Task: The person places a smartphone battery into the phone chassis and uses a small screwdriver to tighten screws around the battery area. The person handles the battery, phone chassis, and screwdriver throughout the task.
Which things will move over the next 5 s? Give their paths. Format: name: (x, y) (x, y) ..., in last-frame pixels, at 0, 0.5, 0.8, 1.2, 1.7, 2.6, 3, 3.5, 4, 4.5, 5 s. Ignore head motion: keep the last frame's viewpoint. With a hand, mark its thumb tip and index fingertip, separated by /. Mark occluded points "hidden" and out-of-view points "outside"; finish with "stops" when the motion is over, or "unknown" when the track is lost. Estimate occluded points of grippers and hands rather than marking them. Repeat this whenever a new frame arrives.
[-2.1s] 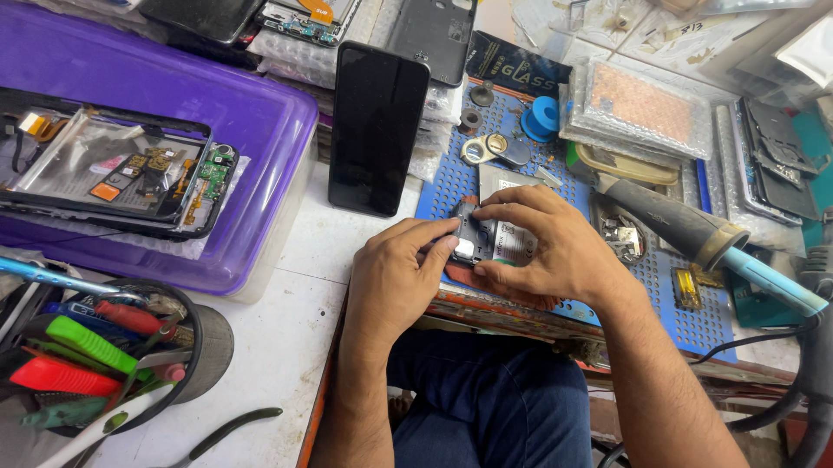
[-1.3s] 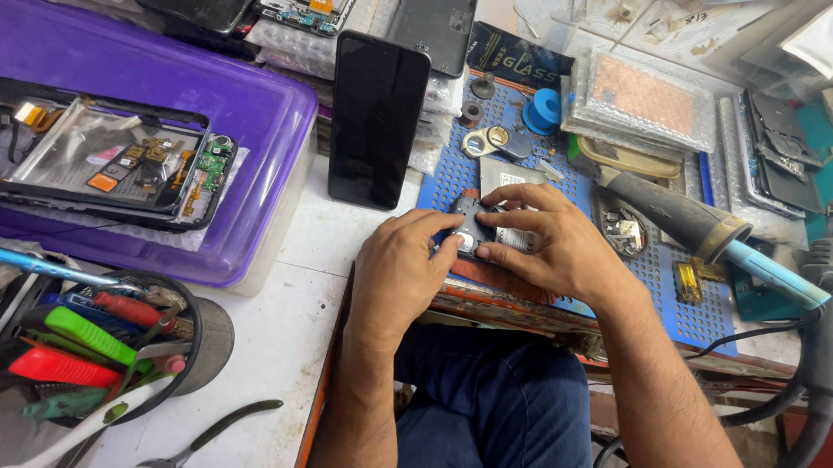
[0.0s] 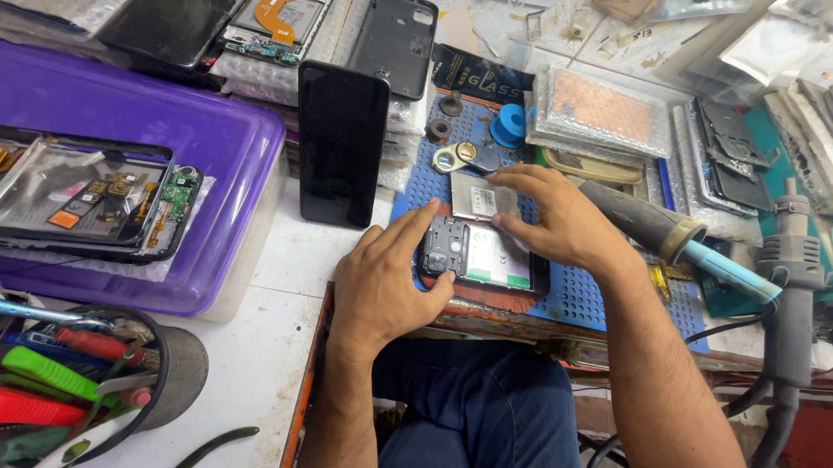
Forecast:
silver phone battery: (484, 199) (484, 199) (484, 199) (484, 199) (484, 199) (484, 200) (489, 201) (505, 205) (504, 218) (501, 231) (495, 261)
open phone chassis: (484, 255) (482, 254) (478, 255) (477, 262) (483, 259) (489, 261) (490, 263) (492, 267) (467, 244) (467, 244) (486, 262)
left hand: (447, 278)/(432, 198) (441, 254)/(439, 214) (442, 254)/(443, 211) (427, 245)/(434, 218) (424, 249)/(427, 226) (447, 269)/(440, 247) (449, 273)/(440, 242) (458, 267)/(428, 226) (480, 269)/(465, 267) (421, 260)/(410, 230) (418, 249)/(415, 220)
right hand: (498, 223)/(495, 181) (500, 237)/(472, 217) (485, 245)/(465, 224) (482, 254)/(463, 229) (505, 230)/(499, 202) (501, 231)/(494, 189) (502, 230)/(495, 174) (519, 204)/(505, 151) (491, 277)/(525, 198) (508, 285)/(504, 228) (507, 310)/(493, 259)

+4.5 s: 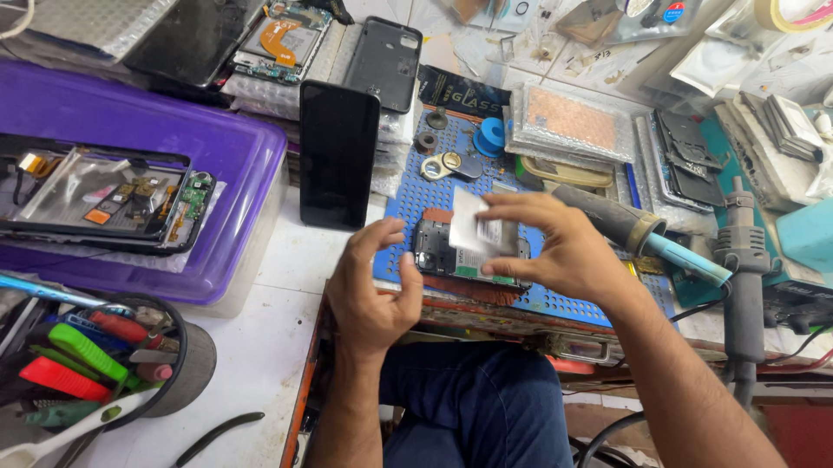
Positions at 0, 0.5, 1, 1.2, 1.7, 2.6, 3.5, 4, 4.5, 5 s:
silver phone battery: (482, 225) (478, 255) stops
black phone back cover: (384, 62) (384, 62) (384, 62) (384, 62) (384, 62) (384, 62) (383, 60) (478, 94) (455, 180) (481, 202)
folding magnifier loupe: (450, 164) (450, 164) (450, 164) (450, 164) (450, 164) (510, 102) (467, 115) (452, 119) stops
small metal magnet: hidden hidden hidden hidden hidden hidden (377, 94) (506, 136) (488, 206) hidden
left hand: (410, 251)/(398, 222) (408, 243)/(405, 217) (414, 245)/(408, 220) (415, 242)/(409, 221) (412, 239)/(405, 222) (410, 239)/(403, 223) stops
right hand: (490, 273)/(484, 222) (491, 297)/(477, 252) (489, 300)/(475, 256) (487, 297)/(478, 241) (406, 93)/(423, 92) (511, 120)/(517, 95) (430, 73)/(440, 89) (520, 112)/(515, 96) (496, 164)/(491, 161) (497, 214)/(477, 207)

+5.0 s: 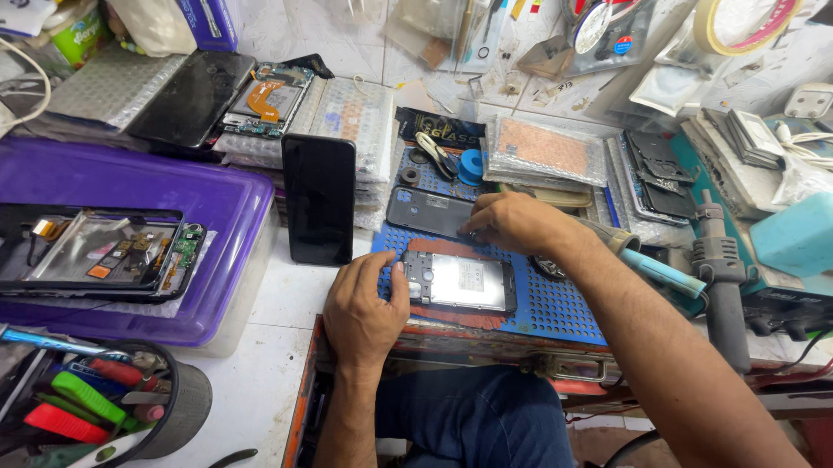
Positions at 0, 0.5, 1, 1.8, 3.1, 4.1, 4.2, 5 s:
small metal magnet: hidden hidden hidden (469, 199) (469, 202) (479, 197) (482, 195) (816, 330)
left hand: (395, 265)/(389, 253) (476, 206)/(467, 187) (476, 209)/(468, 198) (463, 209)/(459, 201) (462, 196)/(462, 193) (470, 194)/(474, 188) (474, 196)/(478, 190) (522, 192)/(523, 179)
right hand: (482, 239)/(463, 234) (473, 234)/(477, 224) (472, 214)/(478, 218) (472, 202)/(478, 203) (476, 207)/(476, 214) (490, 203)/(479, 195) (495, 195)/(481, 194) (817, 343)/(827, 330)

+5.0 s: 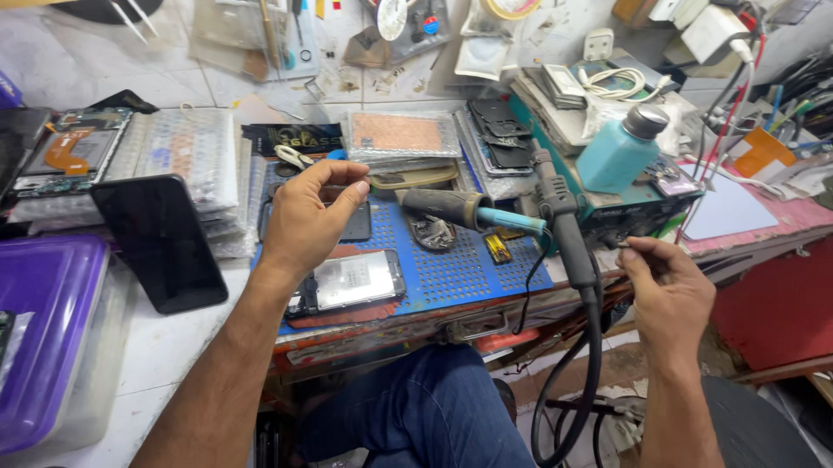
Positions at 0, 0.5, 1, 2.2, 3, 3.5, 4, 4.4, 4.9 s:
open phone chassis: (345, 282) (345, 282) (345, 282) (345, 282) (345, 282) (345, 282) (345, 282) (320, 287) (321, 289)
blue precision screwdriver: outside outside outside (82, 306) outside (357, 201) (355, 209) (347, 221) (331, 246)
left hand: (363, 190)/(363, 179) (446, 190)/(442, 169) (515, 240)/(510, 227) (365, 269)/(356, 256) (274, 274)/(261, 265) (248, 274)/(239, 263) (258, 274)/(248, 257) (289, 283)/(267, 259) (296, 283)/(281, 283)
right hand: (626, 254)/(630, 242) (593, 234)/(617, 234) (570, 391)/(597, 381) (31, 343)/(12, 274) outside (351, 204)/(371, 176) (351, 209)/(366, 185) (347, 217)/(367, 186) (323, 248)/(343, 215)

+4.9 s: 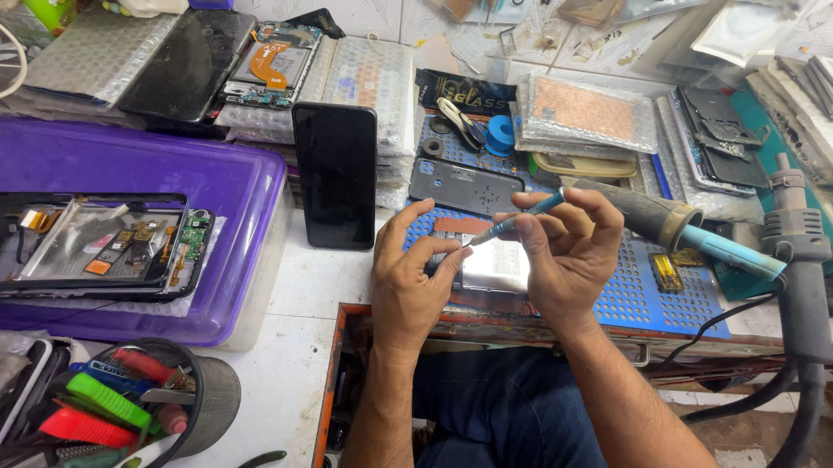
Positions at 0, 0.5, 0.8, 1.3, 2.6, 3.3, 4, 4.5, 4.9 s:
blue precision screwdriver: (517, 220) (506, 224) (495, 231) (504, 202) (479, 199) (480, 203) (494, 197) (526, 178) (505, 210)
left hand: (471, 253)/(455, 248) (469, 255)/(453, 251) (470, 255)/(457, 249) (487, 275)/(451, 230) (473, 269)/(447, 225) (472, 270)/(446, 226) (472, 269)/(447, 224) (466, 260)/(444, 226) (468, 256)/(459, 236)
right hand: (523, 223)/(569, 192) (512, 230)/(553, 198) (495, 239)/(536, 212) (504, 210)/(536, 171) (479, 217)/(495, 165) (476, 210)/(491, 162) (488, 208)/(511, 160) (522, 183)/(556, 144) (508, 215)/(542, 165)

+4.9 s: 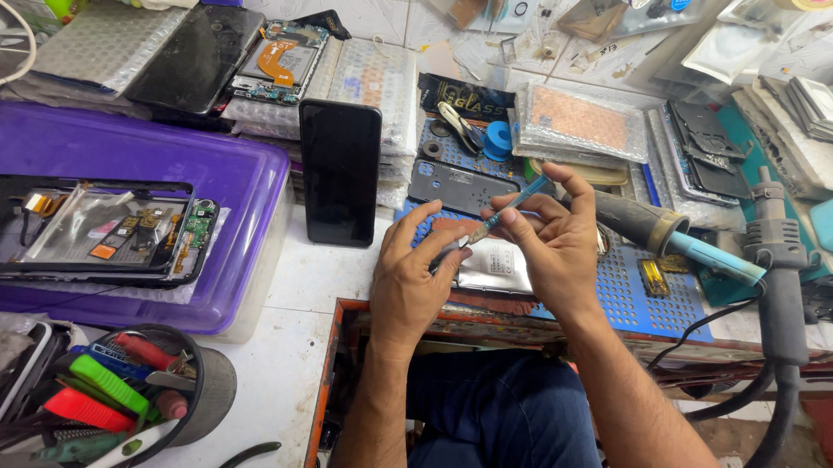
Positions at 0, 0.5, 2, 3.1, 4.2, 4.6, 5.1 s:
blue precision screwdriver: (508, 209) (508, 224) (498, 230) (493, 250) (485, 253) stops
left hand: (469, 253)/(461, 234) (471, 256)/(457, 251) (475, 264)/(461, 256) (496, 311)/(467, 227) (486, 296)/(465, 230) stops
right hand: (510, 214)/(544, 167) (507, 234)/(549, 190) (492, 244)/(533, 198) (490, 264)/(519, 217) (477, 260)/(511, 218) (477, 267)/(506, 223) (476, 268)/(507, 225)

